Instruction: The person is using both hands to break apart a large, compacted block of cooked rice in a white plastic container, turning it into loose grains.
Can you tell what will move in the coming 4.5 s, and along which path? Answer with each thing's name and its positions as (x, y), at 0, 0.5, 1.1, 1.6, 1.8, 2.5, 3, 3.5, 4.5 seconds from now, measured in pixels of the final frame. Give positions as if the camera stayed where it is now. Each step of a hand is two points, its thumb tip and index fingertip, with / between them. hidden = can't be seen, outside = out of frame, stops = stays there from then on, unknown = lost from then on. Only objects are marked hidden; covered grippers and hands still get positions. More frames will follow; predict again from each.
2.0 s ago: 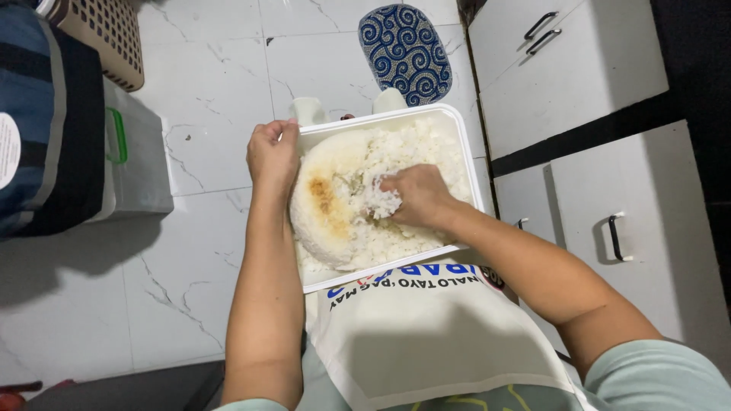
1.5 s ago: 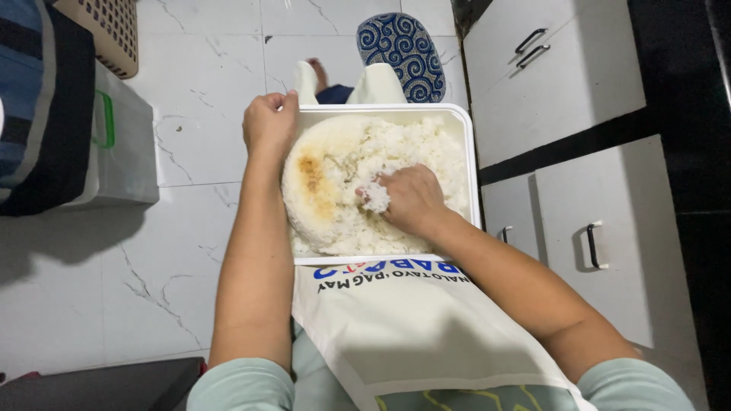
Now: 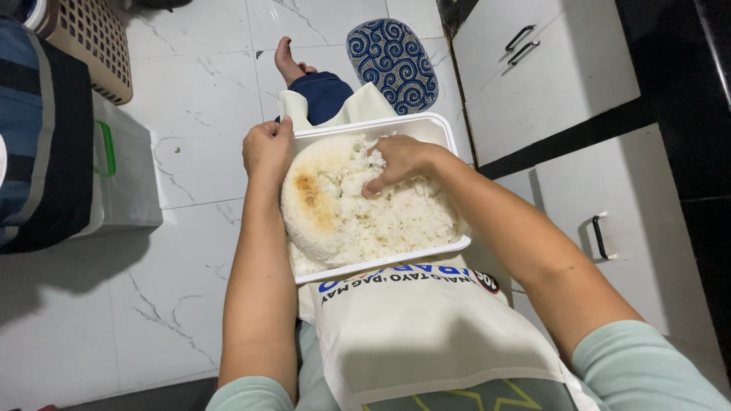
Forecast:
white plastic container: (373, 196) (377, 196) (374, 196) (372, 194) (372, 194) (372, 200) (385, 204) (385, 202) (393, 203)
block of cooked white rice: (353, 201) (354, 201) (353, 202) (350, 200) (350, 201) (351, 206) (359, 220) (364, 215) (368, 216)
left hand: (283, 124)/(291, 139) (281, 121)/(290, 135) (279, 122)/(288, 136) (283, 122)/(289, 137) (283, 123)/(289, 137) (278, 114)/(292, 141) (273, 113)/(306, 146) (258, 116)/(310, 143) (276, 108)/(312, 142)
right hand: (370, 188)/(375, 167) (378, 208)/(368, 194) (376, 199)/(377, 189) (359, 197)/(372, 168) (382, 196)/(371, 172) (381, 216)/(351, 200) (356, 206)/(329, 184) (353, 194)/(333, 177) (349, 188)/(340, 173)

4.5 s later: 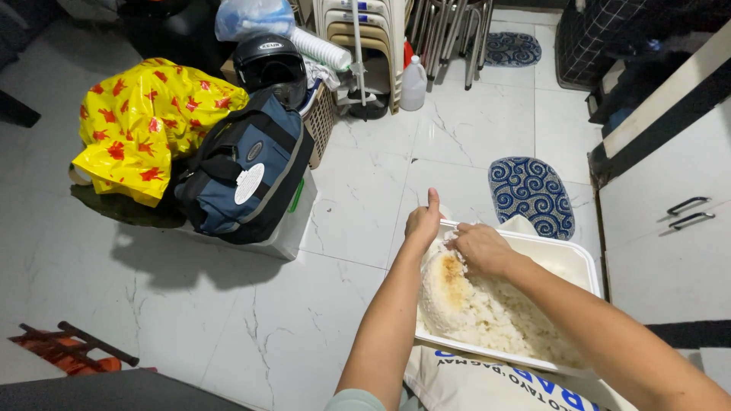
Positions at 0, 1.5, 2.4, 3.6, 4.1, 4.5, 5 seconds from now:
white plastic container: (507, 297) (497, 286) (495, 282) stops
block of cooked white rice: (480, 300) (472, 292) (474, 289) stops
left hand: (430, 188)/(445, 222) (429, 183)/(440, 215) (433, 183)/(437, 214) stops
right hand: (468, 269)/(465, 254) (462, 258)/(458, 252) (474, 271)/(462, 247) (471, 275)/(462, 245) (513, 293)/(471, 244) (466, 288)/(460, 265) (473, 279)/(464, 268)

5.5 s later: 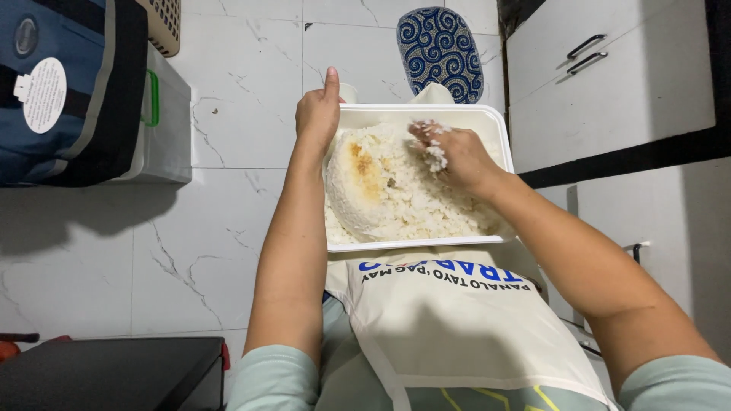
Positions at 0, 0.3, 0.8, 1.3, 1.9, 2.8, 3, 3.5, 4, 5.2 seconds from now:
right hand: (425, 152)/(411, 130) (438, 148)/(452, 168) (434, 170)/(433, 126) (400, 156)/(400, 140) (392, 176)/(399, 145) (439, 158)/(416, 112) (444, 155)/(419, 107) (448, 193)/(439, 151) (433, 178)/(423, 149) (423, 156)/(431, 142)

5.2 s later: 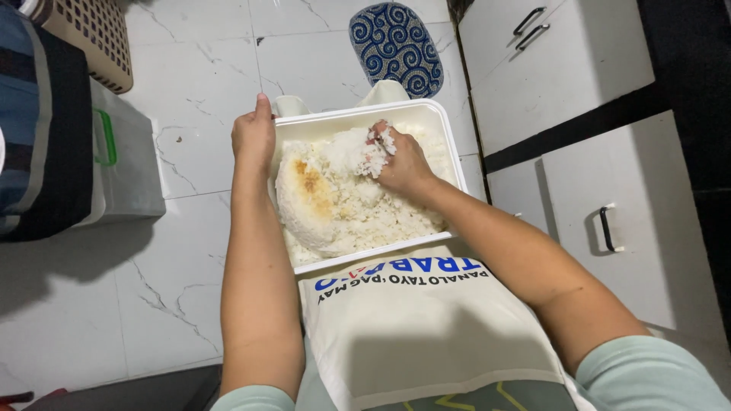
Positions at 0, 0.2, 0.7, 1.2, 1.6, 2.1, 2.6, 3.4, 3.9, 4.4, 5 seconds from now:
left hand: (263, 97)/(280, 122) (265, 97)/(280, 121) (248, 98)/(272, 126) (254, 99)/(274, 125) (259, 99)/(277, 125) (254, 99)/(273, 122) (256, 99)/(272, 123) (261, 107)/(272, 124) (264, 102)/(275, 122) stops
right hand: (364, 162)/(371, 146) (367, 169)/(374, 153) (395, 166)/(387, 168) (386, 188)/(358, 137) (367, 203)/(339, 164) (345, 190)/(348, 161) (371, 186)/(359, 154) (392, 183)/(384, 159) (384, 181)/(359, 143) (342, 192)/(338, 163) (346, 214)/(325, 164)

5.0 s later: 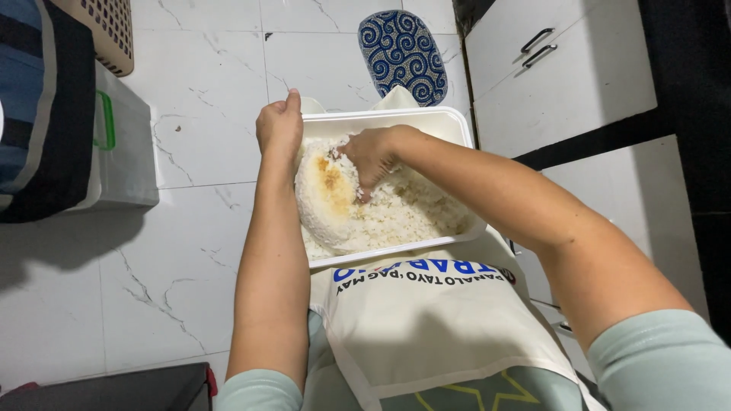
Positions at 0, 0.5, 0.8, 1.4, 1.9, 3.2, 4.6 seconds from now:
right hand: (368, 208)/(347, 160) (386, 197)/(368, 168) (375, 196)/(367, 170) (369, 186)/(362, 168) (375, 193)/(370, 169) (442, 191)/(399, 167) (374, 183)/(350, 164)

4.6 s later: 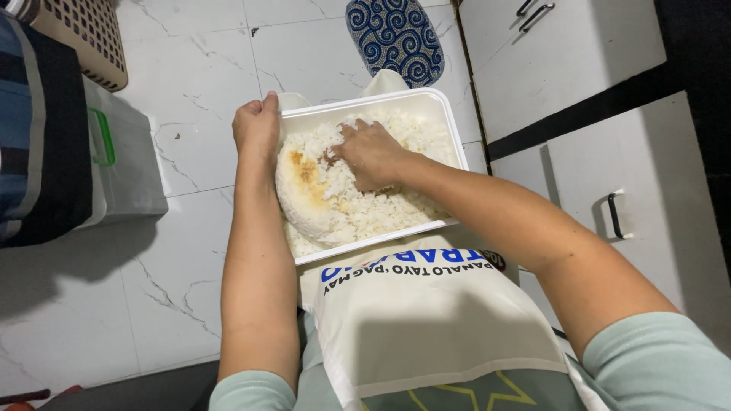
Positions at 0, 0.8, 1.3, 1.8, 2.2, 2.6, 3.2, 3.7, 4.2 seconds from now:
right hand: (362, 177)/(336, 159) (358, 168)/(350, 154) (376, 167)/(366, 149) (390, 173)/(368, 147) (417, 161)/(389, 140) (375, 175)/(371, 150) (370, 189)/(368, 168) (394, 204)/(363, 171) (381, 209)/(364, 173)

